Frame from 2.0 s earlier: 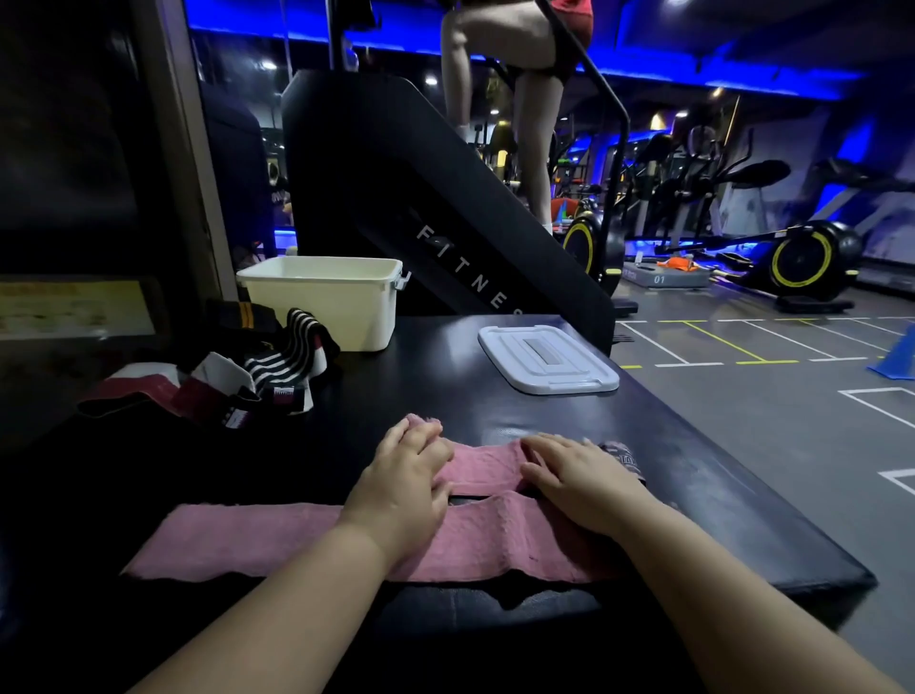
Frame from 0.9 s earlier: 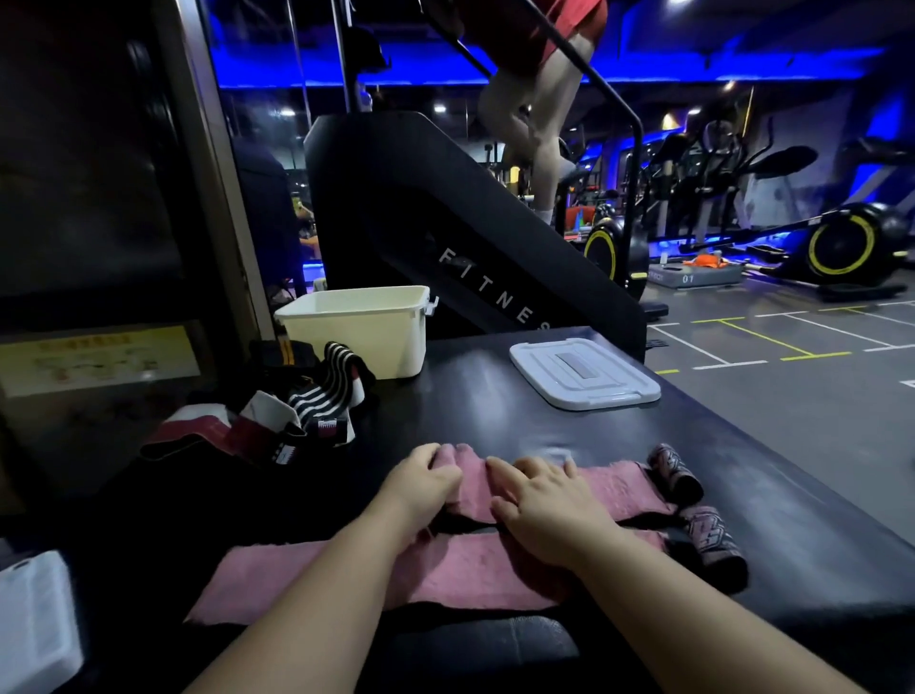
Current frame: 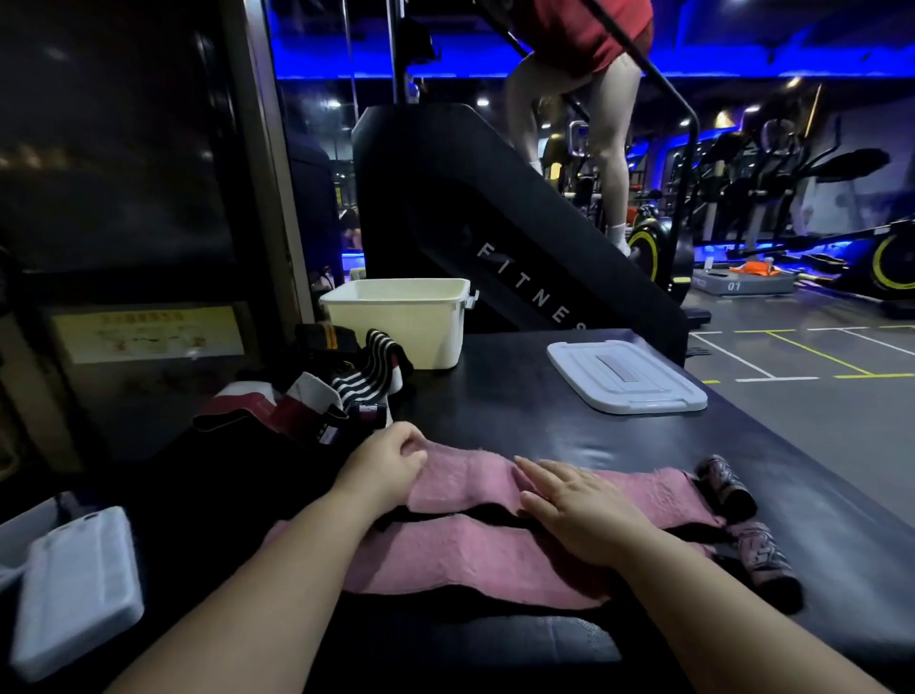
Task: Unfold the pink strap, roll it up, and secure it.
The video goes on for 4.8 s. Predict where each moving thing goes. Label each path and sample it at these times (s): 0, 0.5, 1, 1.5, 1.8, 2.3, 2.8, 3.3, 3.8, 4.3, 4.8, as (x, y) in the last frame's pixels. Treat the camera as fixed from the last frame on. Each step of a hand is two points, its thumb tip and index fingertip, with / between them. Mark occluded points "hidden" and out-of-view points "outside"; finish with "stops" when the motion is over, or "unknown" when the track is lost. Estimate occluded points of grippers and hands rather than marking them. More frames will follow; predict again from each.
pink wrist strap: (522, 484) (491, 490) (482, 492) (489, 495) (492, 495) (479, 496) (474, 495) (481, 493) (492, 472) (492, 512) (494, 545)
left hand: (420, 452)/(425, 449) (416, 468)/(412, 460) (398, 460)/(399, 459) (390, 471)/(382, 461) (429, 494)/(417, 463) (394, 501)/(382, 469) (441, 464)/(441, 446) (513, 482)/(469, 451) (489, 434)/(466, 445) (510, 470)/(473, 475) (521, 508)/(486, 511)
right hand: (519, 492)/(512, 453) (456, 500)/(457, 455) (459, 495)/(458, 458) (457, 498)/(456, 462) (469, 493)/(470, 461) (516, 536)/(522, 476) (619, 478)/(626, 432) (611, 467)/(627, 423) (620, 433)/(637, 406) (653, 479)/(663, 442) (670, 508)/(681, 470)

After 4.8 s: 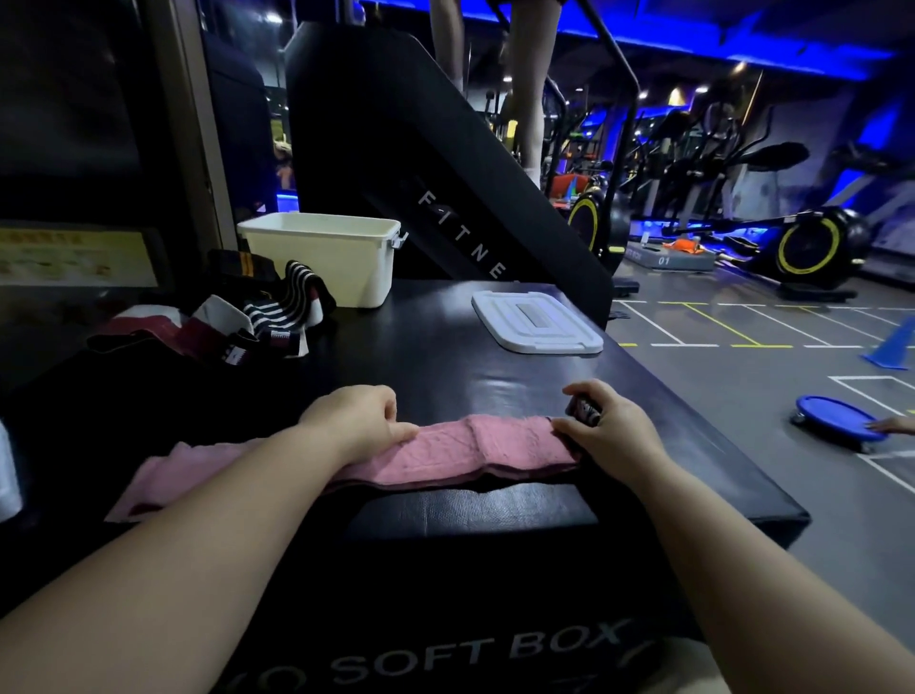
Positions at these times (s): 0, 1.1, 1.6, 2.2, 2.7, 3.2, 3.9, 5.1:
pink wrist strap: (393, 455) (368, 445) (374, 444) (373, 445) (375, 445) (374, 446) (374, 446) (367, 439)
left hand: (420, 423)/(387, 425) (534, 455)/(526, 413) (537, 460)/(526, 411) (536, 461)/(526, 411) (536, 463)/(525, 411) (536, 462)/(526, 409) (539, 465)/(526, 410) (526, 473)/(504, 398)
right hand: (549, 425)/(562, 394) (572, 425)/(584, 396) (596, 431)/(606, 424) (599, 437)/(614, 426) (613, 430)/(641, 446) (626, 447)/(618, 449) (622, 424)/(630, 422) (559, 436)/(590, 397)

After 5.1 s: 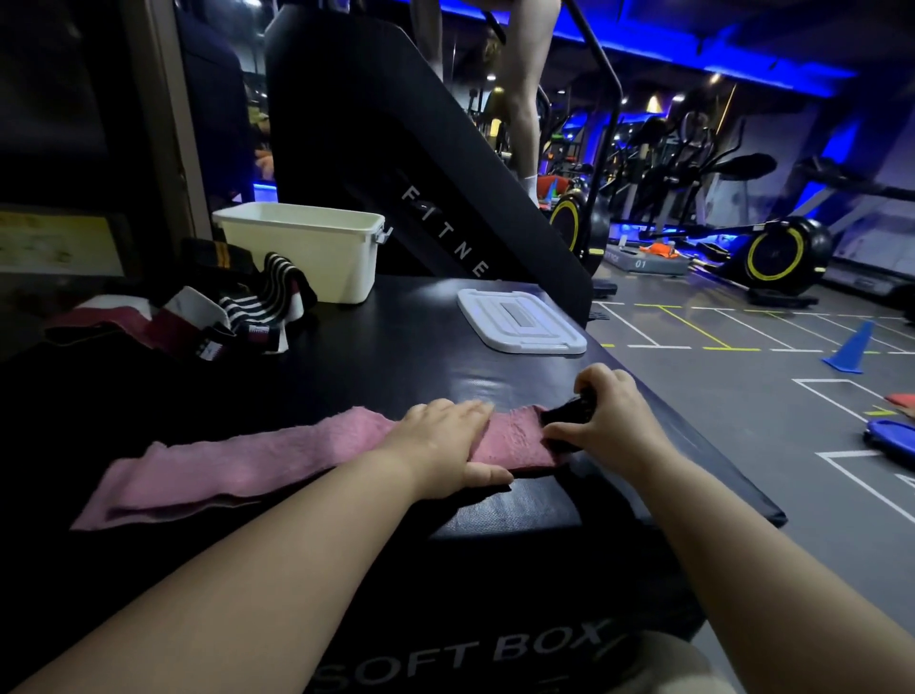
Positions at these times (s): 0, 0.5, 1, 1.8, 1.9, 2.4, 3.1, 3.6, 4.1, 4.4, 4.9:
pink wrist strap: (349, 438) (345, 442) (346, 442) (331, 453) (332, 454) (334, 458) (342, 464) (363, 462) (366, 461) (358, 461) (345, 465)
left hand: (512, 473)/(490, 397) (496, 467)/(479, 401) (494, 470)/(459, 389) (448, 426)/(415, 413) (448, 425)/(411, 418) (446, 416)/(397, 424) (426, 424)/(382, 429) (385, 422)/(346, 428) (363, 416)/(342, 428) (324, 423)/(289, 438) (314, 426)/(284, 441)
right hand: (544, 436)/(575, 396) (542, 434)/(574, 398) (493, 408)/(491, 392) (477, 420)/(479, 411) (477, 421)/(479, 411) (469, 423)/(480, 412) (463, 434)/(473, 413) (454, 442)/(453, 415) (409, 441)/(404, 414) (406, 445)/(404, 415) (381, 440)/(379, 430)

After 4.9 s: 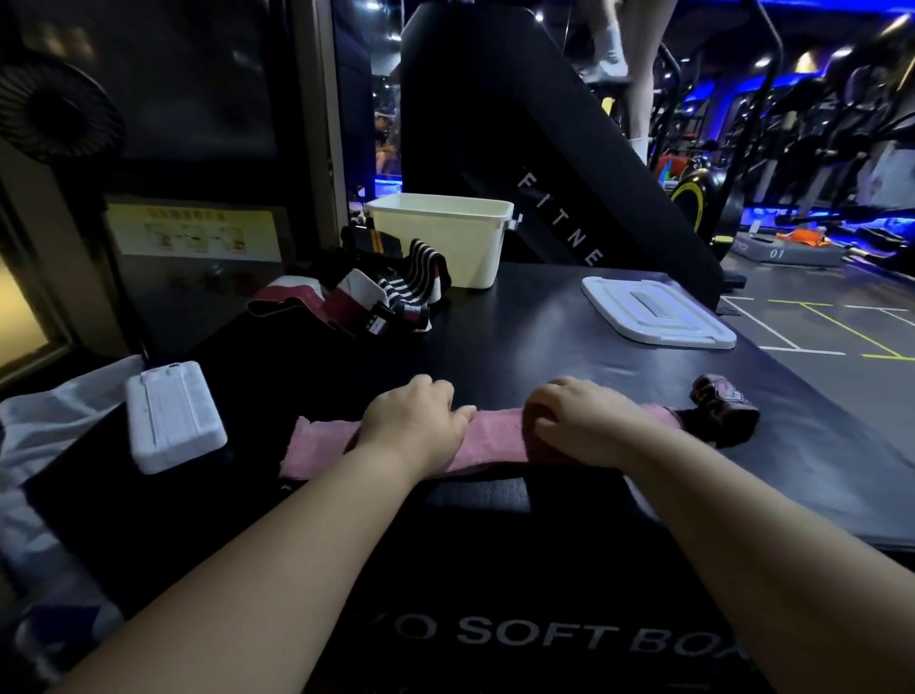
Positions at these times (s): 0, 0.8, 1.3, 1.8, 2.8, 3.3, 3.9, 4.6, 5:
pink wrist strap: (497, 436) (495, 439) (497, 439) (484, 442) (561, 438) (609, 413) (589, 399) (557, 379) (558, 362)
pink wrist strap: hidden hidden hidden hidden hidden hidden (587, 405) (555, 383) (556, 366)
left hand: (473, 397)/(445, 409) (430, 392)/(386, 423) (418, 383)/(384, 422) (382, 390)/(343, 433) (453, 388)/(431, 402) (519, 360)/(502, 350) (555, 355)/(549, 337) (541, 343)/(534, 325) (556, 368)/(561, 358)
right hand: (532, 417)/(526, 408) (490, 429)/(518, 408) (442, 411)/(475, 414) (439, 429)/(475, 420) (513, 412)/(538, 412) (572, 388)/(608, 396) (590, 368)/(606, 375) (565, 336)/(575, 345) (576, 387)/(581, 375)

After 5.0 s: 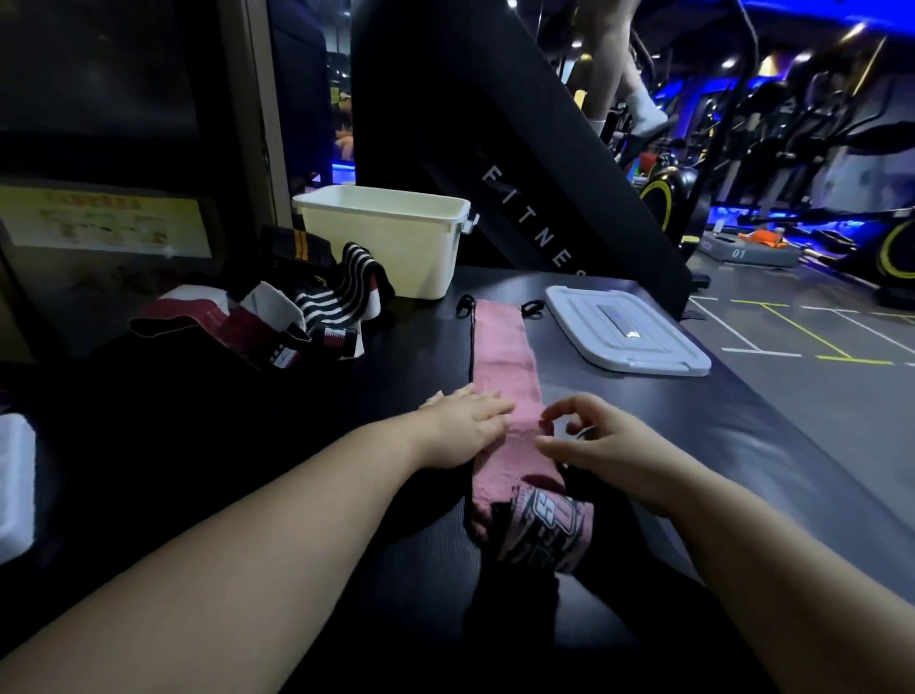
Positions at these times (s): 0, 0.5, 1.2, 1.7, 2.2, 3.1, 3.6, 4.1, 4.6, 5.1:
pink wrist strap: (510, 408) (516, 436) (514, 466) (515, 474) (512, 466) (514, 464) (513, 464) (511, 460) (511, 457) (509, 448)
pink wrist strap: (508, 412) (512, 441) (510, 472) (511, 480) (508, 472) (510, 470) (510, 469) (507, 466) (507, 462) (505, 453)
left hand: (507, 415)/(515, 397) (492, 531)/(516, 506) (527, 613)/(527, 570) (522, 636)/(530, 599) (523, 610)/(506, 632) (526, 588)/(506, 594) (522, 591)/(493, 603) (500, 544)/(465, 596) (508, 550)/(487, 514) (515, 572)/(511, 547)
right hand: (530, 444)/(537, 427) (543, 559)/(545, 532) (531, 682)/(538, 596) (526, 674)/(536, 627) (520, 648)/(546, 616) (528, 655)/(526, 607) (532, 612)/(539, 596) (536, 642)/(534, 571) (537, 615)/(533, 581) (535, 561)/(526, 549)

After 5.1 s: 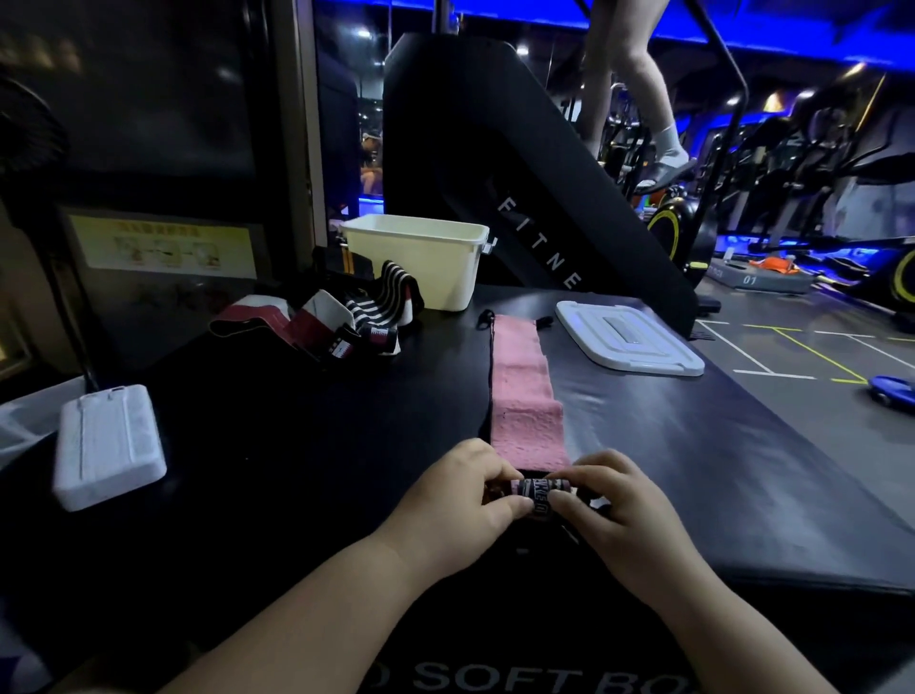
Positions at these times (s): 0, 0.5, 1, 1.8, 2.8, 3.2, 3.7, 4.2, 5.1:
pink wrist strap: (525, 406) (524, 403) (526, 401) (524, 406) (528, 410) (526, 416) (524, 417) (522, 442) (518, 436)
pink wrist strap: (522, 411) (521, 407) (523, 405) (523, 418) (527, 433) (525, 438) (527, 442) (525, 466) (522, 461)
left hand: (530, 498)/(527, 482) (528, 471)/(515, 482) (536, 486)/(530, 459) (523, 453)/(522, 456) (521, 477)/(530, 419) (520, 462)/(526, 426) (518, 445)/(525, 430) (523, 500)/(519, 448) (520, 492)/(515, 446)
right hand: (546, 494)/(539, 483) (538, 507)/(536, 474) (537, 479)/(539, 476) (545, 480)/(543, 441) (537, 476)/(539, 432) (540, 480)/(538, 438) (547, 489)/(539, 440) (566, 430)/(566, 442) (521, 433)/(531, 424)

